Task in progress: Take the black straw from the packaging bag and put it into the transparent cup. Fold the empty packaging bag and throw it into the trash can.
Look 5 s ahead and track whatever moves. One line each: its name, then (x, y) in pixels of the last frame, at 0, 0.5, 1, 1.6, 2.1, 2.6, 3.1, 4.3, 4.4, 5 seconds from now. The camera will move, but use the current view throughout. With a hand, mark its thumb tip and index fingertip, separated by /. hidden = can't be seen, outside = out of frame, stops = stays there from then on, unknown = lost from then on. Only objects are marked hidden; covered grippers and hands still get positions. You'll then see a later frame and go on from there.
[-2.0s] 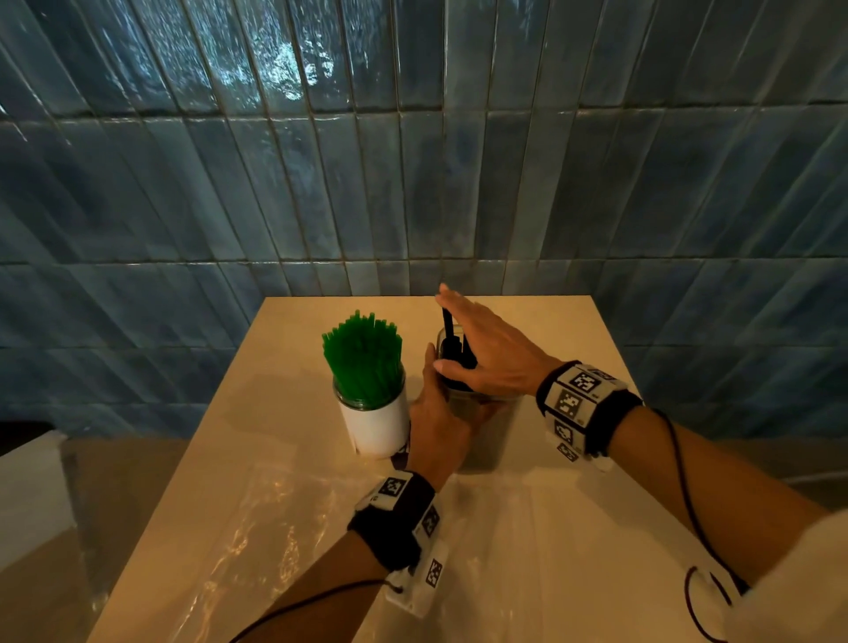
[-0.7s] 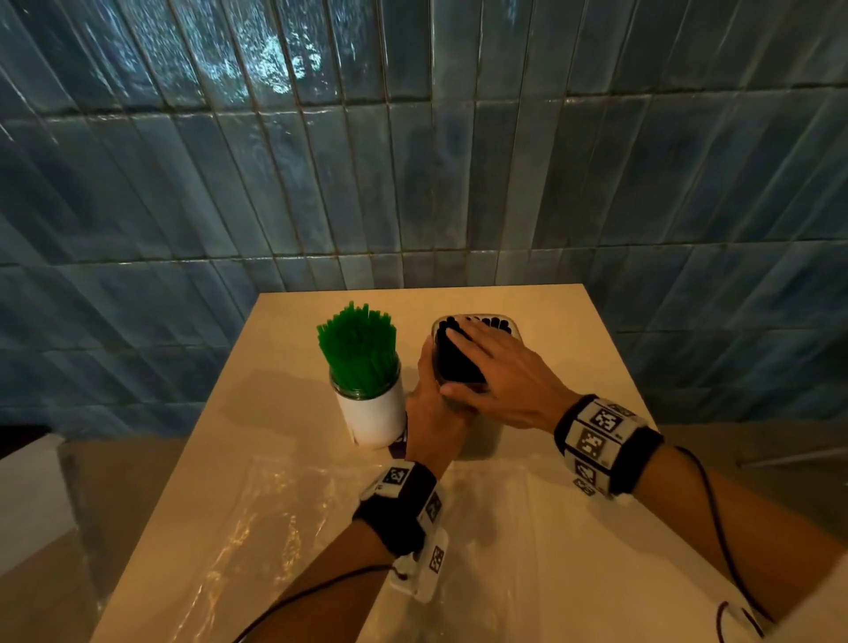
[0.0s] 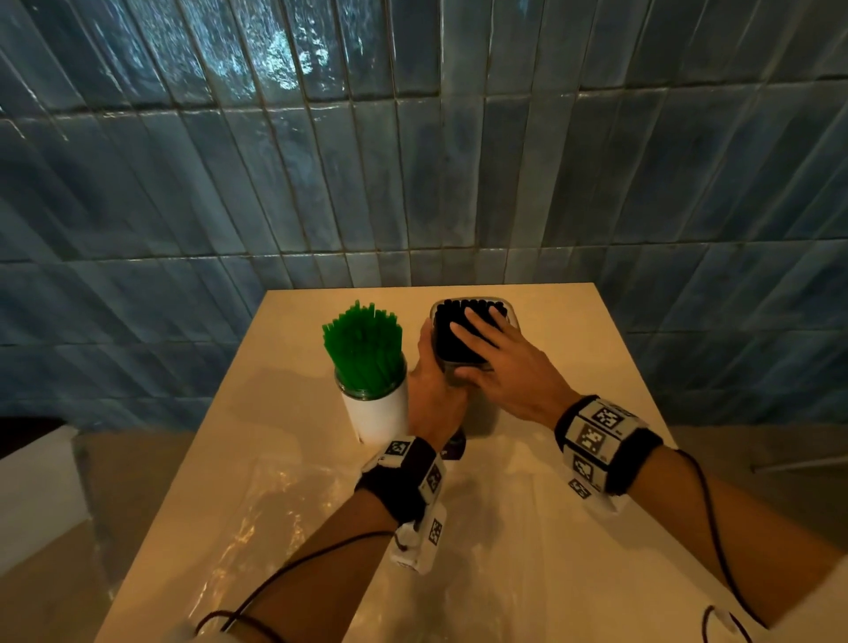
clear plastic packaging bag: (470, 557) (470, 557) (470, 557) (470, 557) (470, 557) (470, 557) (470, 557) (414, 562) (411, 573) (451, 551)
left hand: (467, 364)/(428, 318) (485, 384)/(413, 330) (487, 375)/(447, 340) (463, 432)/(444, 390) (374, 400)/(353, 340) (387, 377)/(349, 333) (362, 412)/(302, 370) (286, 490)/(293, 481) (282, 492)/(292, 490) (349, 575)/(361, 596)
right hand: (456, 369)/(455, 320) (452, 335)/(463, 297) (432, 369)/(441, 309) (428, 375)/(420, 343) (327, 375)/(397, 309) (349, 358)/(394, 315) (448, 456)/(450, 425) (508, 523)/(505, 524) (513, 551)/(512, 567) (561, 513)/(555, 527)

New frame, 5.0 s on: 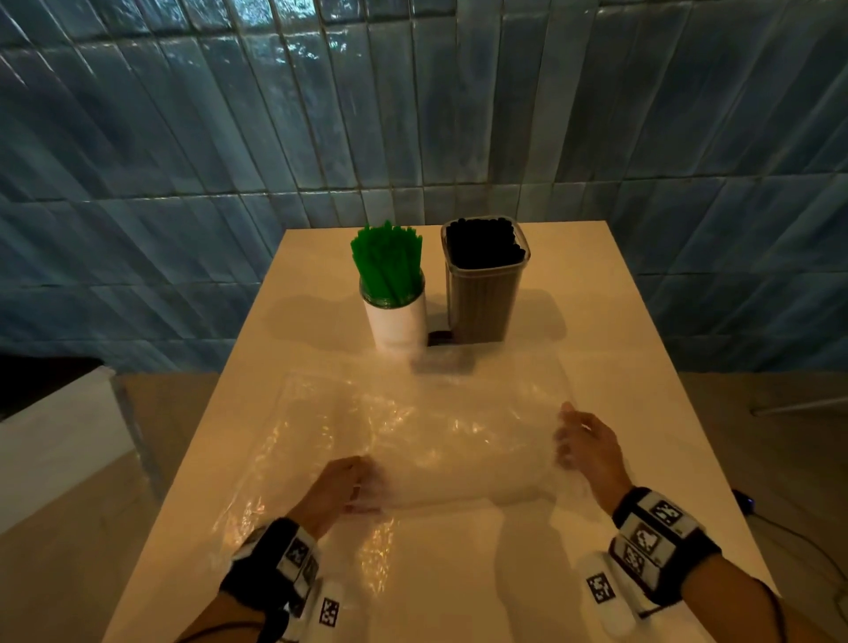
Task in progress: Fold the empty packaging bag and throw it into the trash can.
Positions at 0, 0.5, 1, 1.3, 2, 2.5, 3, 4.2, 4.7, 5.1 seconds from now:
clear plastic packaging bag: (461, 435) (461, 428) (472, 413) (443, 389) (490, 362) (478, 363) (487, 397) (515, 447) (516, 455) (516, 455)
clear plastic packaging bag: (305, 471) (305, 471) (305, 471) (305, 471) (305, 471) (305, 471) (305, 471) (326, 461) (321, 476) (324, 403)
left hand: (373, 455)/(383, 471) (355, 451)/(363, 462) (399, 361)/(404, 367) (367, 352)/(381, 363) (357, 350)/(382, 378) (402, 364)/(369, 299) (436, 433)/(387, 344) (382, 418)/(362, 390) (297, 443)/(291, 430) (319, 387)/(318, 396)
right hand: (560, 409)/(554, 421) (564, 408)/(556, 406) (541, 325)/(525, 284) (517, 386)/(512, 368) (623, 318)/(605, 309) (582, 309)/(571, 305) (562, 377)/(556, 381) (529, 504)/(548, 422) (492, 445)/(519, 383) (387, 347)/(397, 291)

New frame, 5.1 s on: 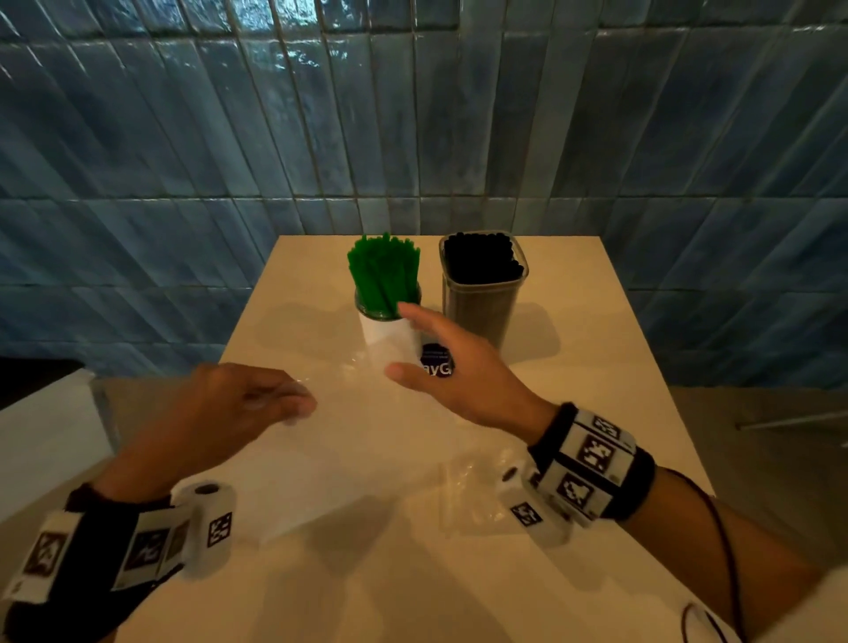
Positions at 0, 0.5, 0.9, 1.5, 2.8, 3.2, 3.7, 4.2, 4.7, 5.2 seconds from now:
clear plastic packaging bag: (331, 444) (379, 427) (404, 410) hidden (426, 363) (462, 334) (492, 350) (500, 356) (487, 390) (553, 439)
left hand: (314, 405)/(313, 415) (269, 354)/(276, 361) (351, 299)/(363, 291) (407, 338)/(399, 300) (262, 253)/(308, 271) (323, 310)/(368, 332) (348, 328)/(353, 347) (384, 357)/(343, 271) (412, 391)/(366, 322) (474, 471)/(478, 441)
right hand: (386, 365)/(396, 306) (492, 319)/(493, 317) (451, 347)/(444, 347) (482, 317)/(470, 322) (528, 342)/(519, 327) (561, 325)/(543, 331) (567, 325)/(555, 316) (565, 305)/(554, 266) (559, 401)/(555, 387) (612, 440)/(620, 450)

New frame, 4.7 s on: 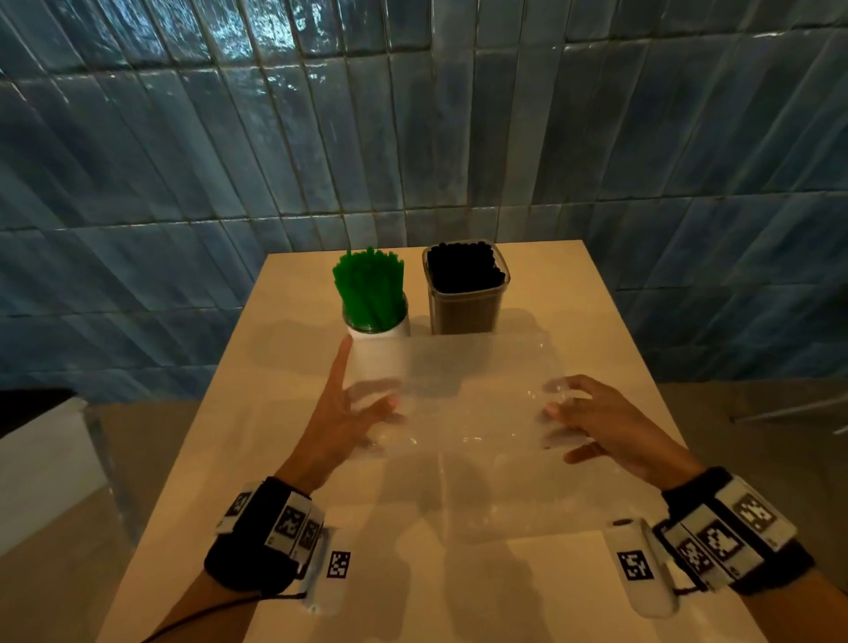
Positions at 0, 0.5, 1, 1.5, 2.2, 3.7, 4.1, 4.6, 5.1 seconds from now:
clear plastic packaging bag: (519, 489) (519, 489) (538, 477) (533, 476) (507, 420) (506, 453) (507, 414) (469, 383) (476, 407)
clear plastic packaging bag: (457, 394) (530, 443) (524, 473) (523, 474) (493, 407) (487, 453) (480, 416) (456, 384) (460, 401)
left hand: (399, 401)/(352, 336) (467, 478)/(470, 447) (454, 515)/(468, 486) (448, 511)/(455, 468) (467, 412)/(471, 403) (405, 416)/(416, 431) (465, 444)/(460, 415) (435, 411)/(441, 399) (404, 409)/(411, 366)
right hand: (544, 403)/(541, 390) (601, 439)/(609, 449) (594, 493)/(612, 479) (581, 489)/(604, 468) (522, 380)/(568, 312) (522, 398)/(535, 402) (535, 378)/(540, 374) (496, 418)/(485, 377) (514, 398)/(496, 374)

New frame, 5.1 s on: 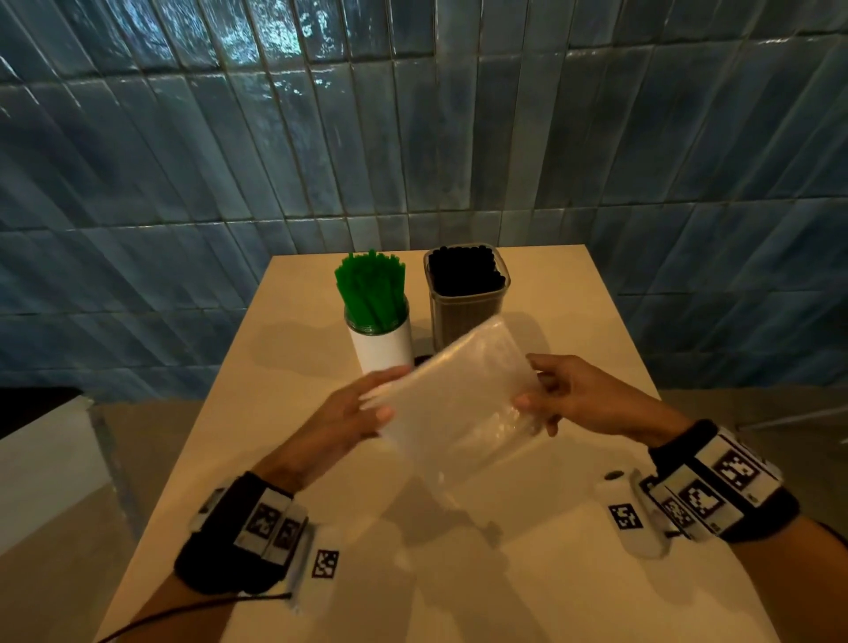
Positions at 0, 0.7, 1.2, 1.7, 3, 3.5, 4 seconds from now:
clear plastic packaging bag: (457, 403) (438, 398) (457, 390) (470, 412) (474, 442) hidden hidden
clear plastic packaging bag: (457, 403) (438, 398) (457, 390) (470, 412) (474, 442) hidden hidden
left hand: (400, 409)/(409, 367) (445, 388)/(434, 378) (423, 394)/(431, 376) (409, 395)/(429, 391) (459, 436)/(467, 440) unknown
right hand: (512, 401)/(494, 376) (448, 405)/(447, 358) (493, 382)/(475, 365) (505, 390)/(487, 384) (495, 447)/(504, 436) unknown

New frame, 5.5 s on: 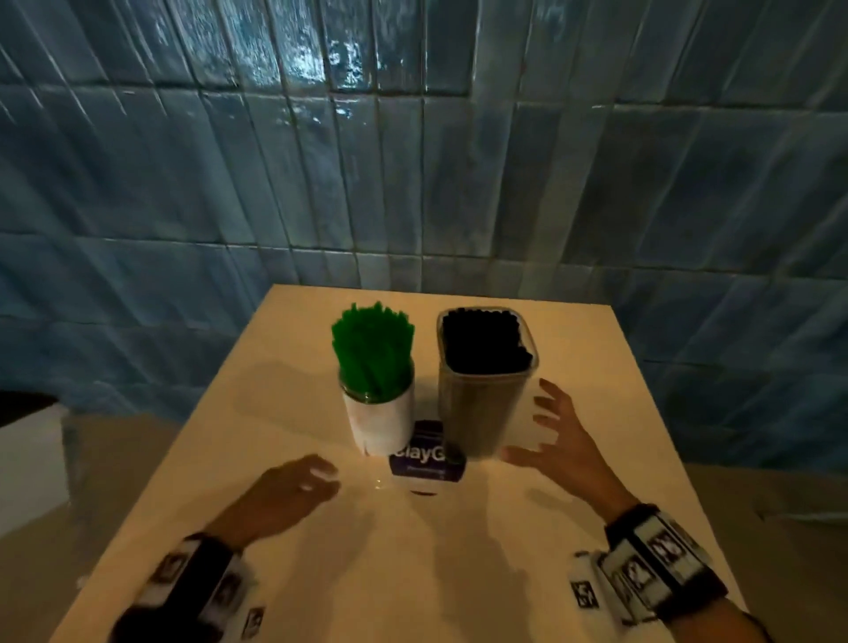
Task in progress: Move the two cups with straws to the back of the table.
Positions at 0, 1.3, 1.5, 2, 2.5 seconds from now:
white cup of green straws: (376, 381) (331, 271) (340, 258) stops
transparent cup of black straws: (482, 382) (442, 291) (436, 266) (425, 261) (427, 265)

